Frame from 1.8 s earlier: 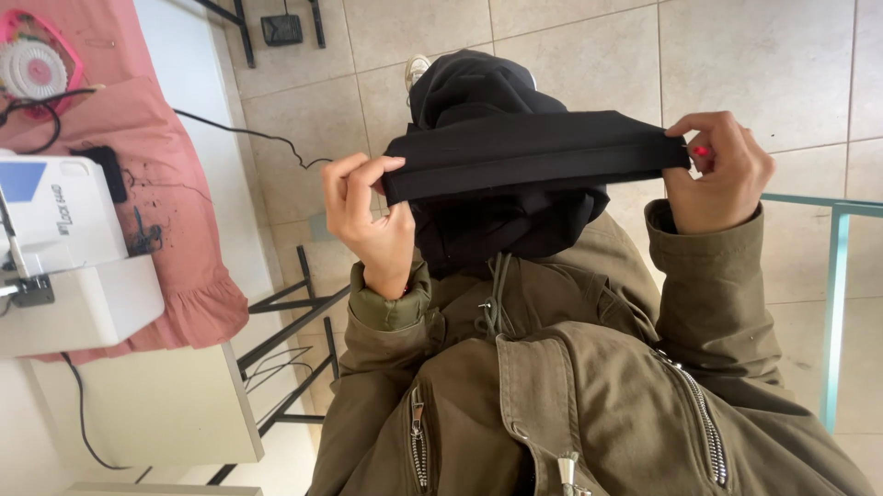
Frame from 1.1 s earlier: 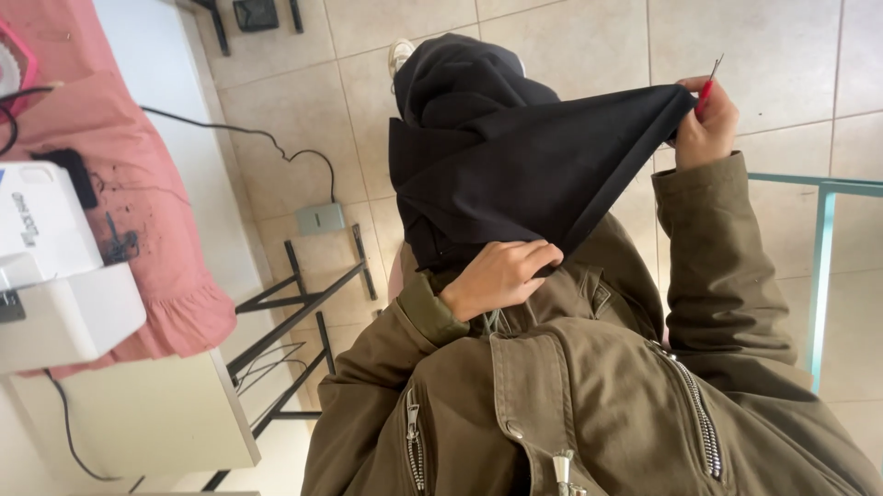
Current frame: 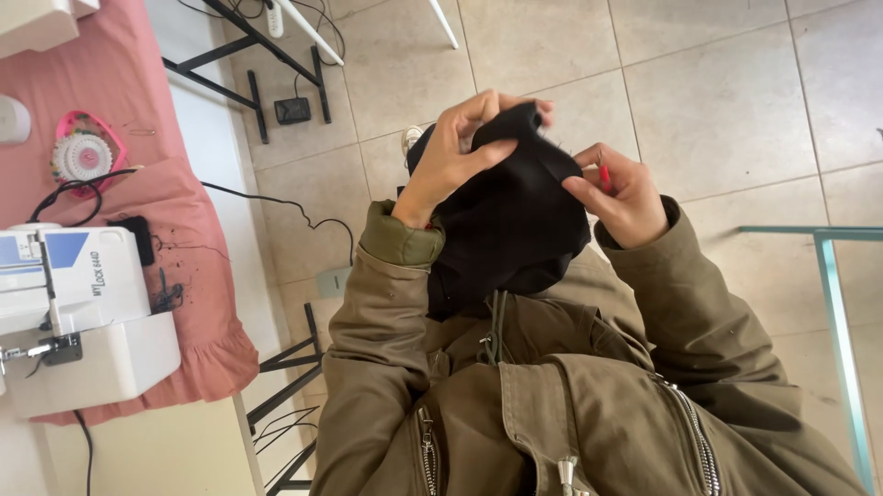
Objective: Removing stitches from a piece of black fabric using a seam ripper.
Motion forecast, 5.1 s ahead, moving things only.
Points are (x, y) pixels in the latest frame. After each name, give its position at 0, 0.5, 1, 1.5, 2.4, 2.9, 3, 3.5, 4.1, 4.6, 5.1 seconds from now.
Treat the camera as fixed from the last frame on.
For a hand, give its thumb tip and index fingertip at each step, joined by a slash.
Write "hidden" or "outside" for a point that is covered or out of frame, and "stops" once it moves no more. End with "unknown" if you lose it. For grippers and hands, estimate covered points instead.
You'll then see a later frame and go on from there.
black fabric garment: (508, 214) (482, 217) (495, 226) (494, 222) (480, 214) (484, 215) (483, 218) (484, 219) (503, 209) (480, 193) (499, 203)
red-handled seam ripper: (604, 174) (614, 218) (699, 192) (701, 183) (675, 260) (647, 213) (648, 207) (627, 276) (610, 239) (617, 234) (620, 232)
left hand: (520, 138)/(482, 143) (431, 155)/(400, 144) (425, 274)/(427, 263) (449, 218)/(442, 192) (387, 162)/(381, 172) (376, 183)/(370, 182) (391, 207)/(372, 207) (323, 206)/(303, 205) (455, 132)/(450, 109) (558, 233)/(570, 205) (535, 219)/(540, 186)
right hand: (566, 184)/(569, 177) (585, 254)/(594, 240) (649, 188)/(673, 181) (661, 175)/(683, 168) (643, 241)/(667, 250) (625, 206)/(637, 198) (633, 200)/(642, 191) (597, 264)/(614, 262) (591, 238)/(611, 242) (597, 241)/(614, 243) (592, 247)/(608, 249)

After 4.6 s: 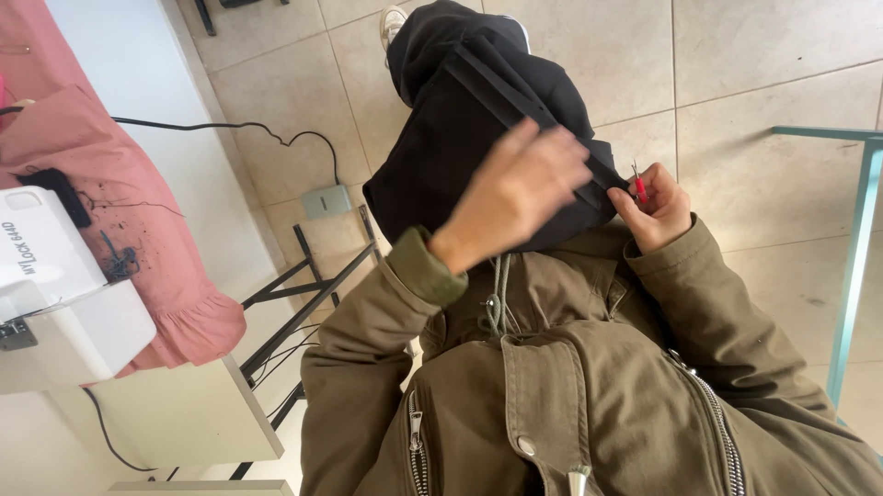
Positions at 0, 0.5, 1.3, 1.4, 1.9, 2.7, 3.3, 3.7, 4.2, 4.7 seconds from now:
black fabric garment: (476, 138) (499, 149) (514, 159) (504, 143) (509, 161) (503, 158) (504, 162) (502, 158) (504, 156) (510, 157)
left hand: (571, 197)/(588, 165) (544, 176)/(550, 136) (538, 144)/(536, 132) (566, 170)/(573, 153) (531, 131)/(531, 121) (498, 143)/(501, 132) (483, 114)/(474, 98) (447, 89)/(444, 86) (476, 95)/(476, 88) (490, 64)/(487, 51)
right hand: (614, 193)/(634, 195) (608, 200)/(627, 203) (610, 208)/(630, 208) (612, 210)/(631, 211) (615, 208)/(631, 208) (604, 199)/(610, 192) stops

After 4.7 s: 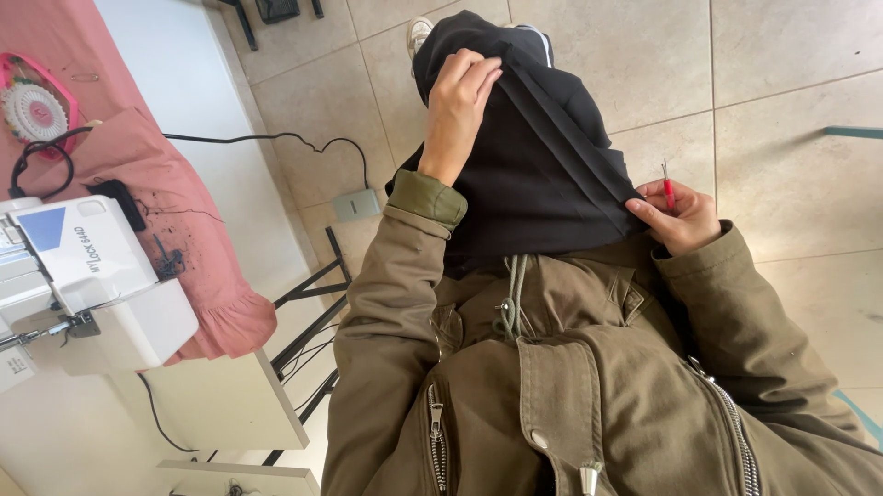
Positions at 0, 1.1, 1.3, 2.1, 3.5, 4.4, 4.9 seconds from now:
left hand: (502, 73)/(498, 60) (509, 73)/(509, 64) (467, 44)/(465, 36) (481, 54)/(478, 51) (460, 64)/(460, 60) (456, 69)/(453, 64) (559, 143)/(567, 131)

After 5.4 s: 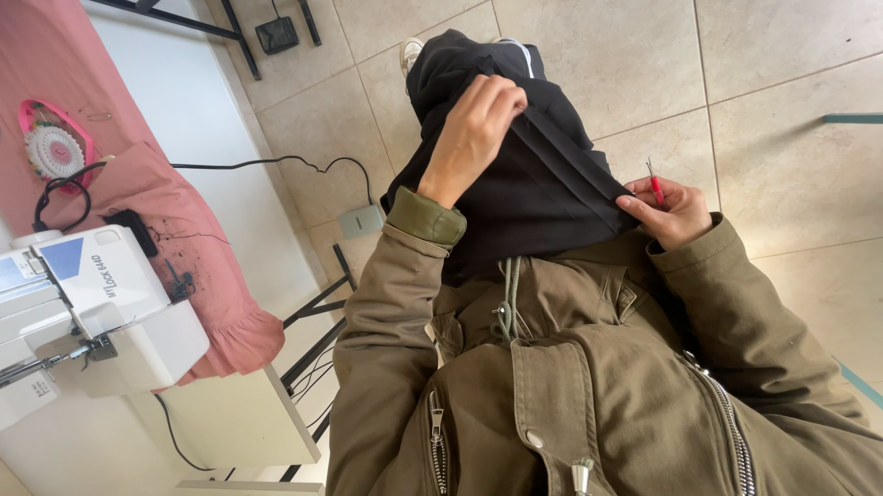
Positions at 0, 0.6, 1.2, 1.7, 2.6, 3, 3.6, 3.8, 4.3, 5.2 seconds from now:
left hand: (523, 110)/(522, 103) (547, 151)/(552, 128) (562, 165)/(560, 146) (546, 136)/(543, 126) (561, 167)/(565, 152) (534, 129)/(534, 127) (540, 130)/(538, 129) (527, 120)/(524, 117) (525, 117)/(522, 110) (545, 187)/(548, 181)

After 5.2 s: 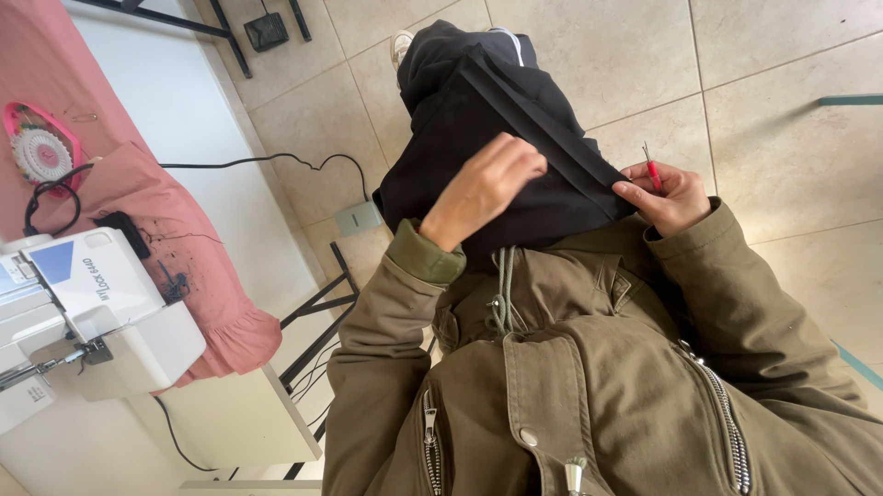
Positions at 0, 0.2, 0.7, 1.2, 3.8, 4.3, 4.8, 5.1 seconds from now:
red-handled seam ripper: (653, 171) (651, 171) (651, 169) (651, 168) hidden (641, 209) (621, 203) (708, 161)
left hand: (536, 177)/(538, 170) (523, 175)/(523, 169) (536, 181)/(540, 174) (539, 194)/(546, 183) (589, 322)/(619, 320) (581, 246)/(591, 181) stops

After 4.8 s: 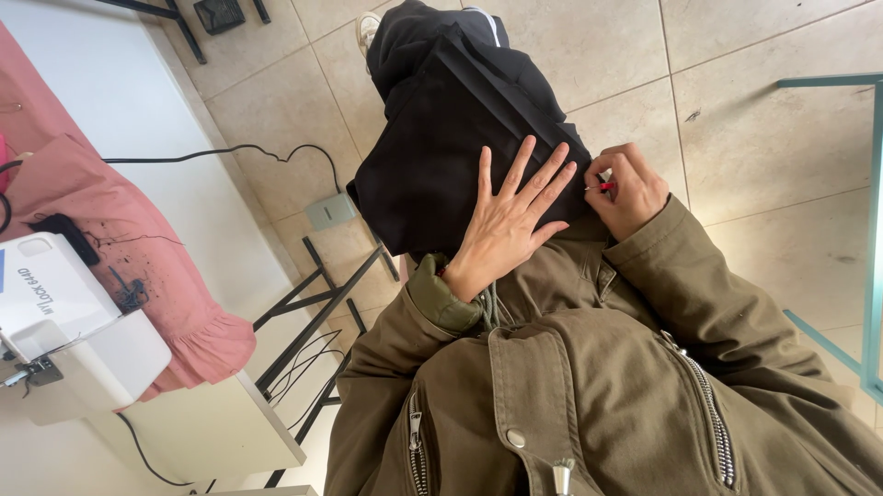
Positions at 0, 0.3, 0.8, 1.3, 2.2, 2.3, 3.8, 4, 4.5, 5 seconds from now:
red-handled seam ripper: (604, 187) (688, 141) (638, 180) (645, 188) (644, 190) (646, 190) (654, 225) (699, 205) (744, 111) (644, 151)
left hand: (567, 228)/(574, 162) (567, 229)/(574, 164) (548, 219)/(552, 169) (571, 229)/(569, 219) (580, 221)/(600, 208) (583, 212)/(595, 199) (585, 205)/(579, 169) (590, 223)/(603, 164) (552, 275)/(574, 244) (502, 183)/(497, 125)
right hand: (589, 181)/(595, 173) (670, 135)/(678, 125) (595, 200)/(592, 178) (600, 202)/(592, 203) (598, 193)/(593, 213) (600, 188)/(592, 208) (594, 220)/(594, 199) (656, 164)/(660, 164) (726, 127)/(728, 119) (600, 166)/(613, 158)

